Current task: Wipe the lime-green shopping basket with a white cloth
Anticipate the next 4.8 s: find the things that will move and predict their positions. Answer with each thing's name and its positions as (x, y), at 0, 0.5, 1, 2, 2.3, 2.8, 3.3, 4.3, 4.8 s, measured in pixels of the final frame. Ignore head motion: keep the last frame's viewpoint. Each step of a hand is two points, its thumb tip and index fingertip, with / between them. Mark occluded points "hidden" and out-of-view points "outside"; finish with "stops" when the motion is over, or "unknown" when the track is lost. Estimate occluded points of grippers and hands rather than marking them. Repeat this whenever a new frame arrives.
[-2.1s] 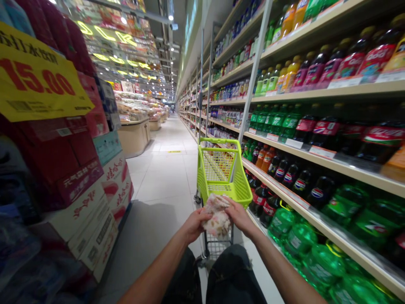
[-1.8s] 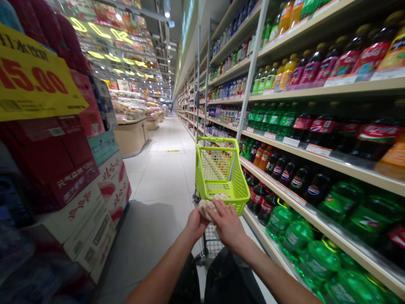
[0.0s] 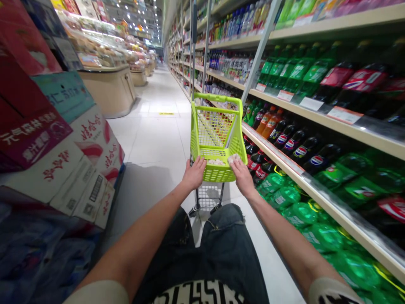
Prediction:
lime-green shopping basket cart: (217, 140) (215, 141) (216, 141) (218, 141) (217, 141) (217, 141) (218, 141) (204, 142) (199, 143)
white cloth: (234, 159) (242, 160) (226, 160) (225, 162) (246, 160) (233, 162) (228, 162) (226, 163) (228, 157)
left hand: (201, 173)/(207, 162) (200, 176)/(205, 162) (200, 178)/(206, 163) (197, 177)/(205, 164) (200, 178)/(207, 165) (203, 180)/(210, 167) (199, 175)/(206, 162) (209, 171)/(216, 156) (195, 164)/(203, 150)
right hand: (238, 173)/(228, 164) (239, 172)/(233, 163) (224, 174)/(218, 163) (228, 176)/(223, 164) (242, 175)/(238, 162) (236, 177)/(231, 164) (229, 174)/(225, 162) (230, 176)/(226, 163) (228, 169)/(224, 157)

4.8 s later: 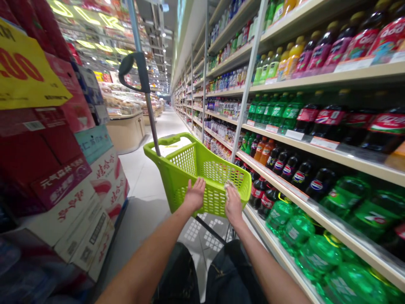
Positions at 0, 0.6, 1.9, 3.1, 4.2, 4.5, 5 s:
white cloth: (228, 187) (210, 181) (185, 170) (230, 181) (184, 149) (147, 110) (160, 145)
left hand: (198, 196)/(205, 182) (185, 191)/(190, 177) (163, 183)/(170, 167) (195, 191)/(201, 179) (159, 169)/(157, 152) (153, 176)/(159, 162) (151, 182)/(160, 166)
right hand: (229, 199)/(224, 187) (217, 194)/(210, 182) (189, 186)/(183, 174) (237, 194)/(232, 184) (191, 159)/(189, 144) (156, 132)/(143, 124) (164, 158)/(154, 151)

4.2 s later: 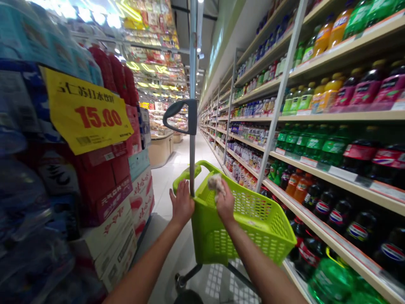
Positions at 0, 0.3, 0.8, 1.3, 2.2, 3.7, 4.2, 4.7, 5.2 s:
lime-green shopping basket cart: (233, 214) (228, 216) (231, 215) (235, 218) (232, 212) (229, 208) stops
white cloth: (215, 183) (189, 148) (194, 177) (211, 227) (233, 225) (271, 244) (287, 251) (289, 253) (270, 249)
left hand: (190, 199)/(190, 183) (184, 205)/(190, 191) (182, 212)/(191, 195) (189, 224)/(197, 207) (218, 232)/(224, 216) (251, 249)/(259, 233) (265, 256)/(273, 241) (261, 253)/(269, 238) (244, 246)/(252, 230)
right hand: (221, 194)/(220, 178) (193, 167)/(183, 160) (196, 190)/(188, 183) (220, 241)/(207, 229) (239, 242)/(228, 230) (277, 259)/(266, 242) (293, 266)/(280, 248) (296, 270)/(282, 248) (278, 263)/(265, 245)

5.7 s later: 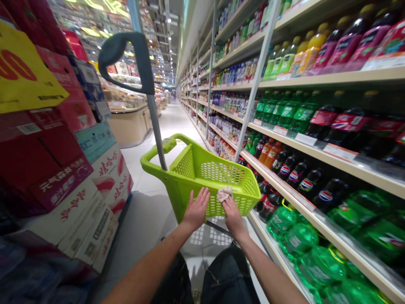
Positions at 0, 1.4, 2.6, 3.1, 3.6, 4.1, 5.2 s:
white cloth: (224, 194) (173, 196) (195, 177) (228, 186) (256, 192) (242, 189) (187, 178)
left hand: (203, 207)/(210, 194) (157, 208)/(161, 189) (179, 192)/(186, 177) (200, 197)/(206, 185) (212, 201)/(218, 189) (210, 201)/(216, 189) (160, 188)/(165, 173)
right hand: (226, 207)/(218, 196) (176, 202)/(167, 196) (204, 192)/(196, 180) (230, 199)/(223, 187) (251, 202)/(248, 192) (241, 202)/(238, 190) (192, 196)/(182, 183)

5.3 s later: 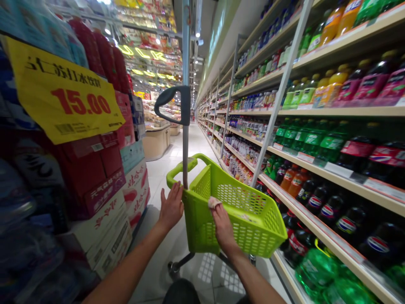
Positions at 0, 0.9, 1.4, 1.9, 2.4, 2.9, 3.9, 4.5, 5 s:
lime-green shopping basket cart: (224, 207) (236, 200) (234, 197) (227, 192) (221, 195) (222, 196) (222, 198) (226, 195) (229, 194)
white cloth: (214, 203) (224, 199) (227, 195) (231, 196) (234, 194) (239, 190) (239, 188) (234, 187) (248, 186)
left hand: (181, 202)/(185, 187) (200, 200)/(203, 190) (215, 208)/(217, 195) (222, 204)/(223, 193) (215, 204)/(214, 186) (212, 207)/(217, 189) (212, 210)/(218, 190) (209, 205)/(216, 189) (210, 204)/(218, 188)
right hand: (218, 220)/(209, 206) (216, 215)/(214, 200) (227, 210)/(220, 197) (234, 208)/(228, 192) (239, 212)/(230, 197) (243, 210)/(236, 195) (238, 207)/(233, 193) (236, 205)/(228, 192) (241, 202)/(235, 188)

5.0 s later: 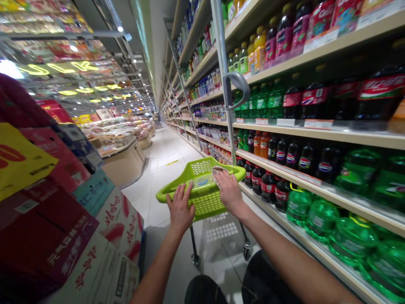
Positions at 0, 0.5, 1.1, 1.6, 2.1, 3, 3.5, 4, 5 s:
white cloth: (218, 171) (216, 171) (201, 182) (201, 182) (201, 183) (192, 182) (189, 184) (192, 183) (208, 182)
left hand: (190, 203)/(192, 185) (191, 197)/(192, 182) (198, 188)/(199, 180) (203, 187)/(204, 180) (205, 187)/(206, 180) (196, 187)/(197, 179) (194, 189)/(194, 180) (195, 188)/(195, 181) (205, 188)/(207, 182)
right hand: (216, 188)/(207, 177) (213, 185)/(206, 175) (223, 191)/(217, 178) (230, 188)/(222, 175) (232, 188)/(226, 171) (231, 189)/(224, 173) (228, 187)/(221, 175) (226, 189)/(217, 180) (226, 189)/(217, 180)

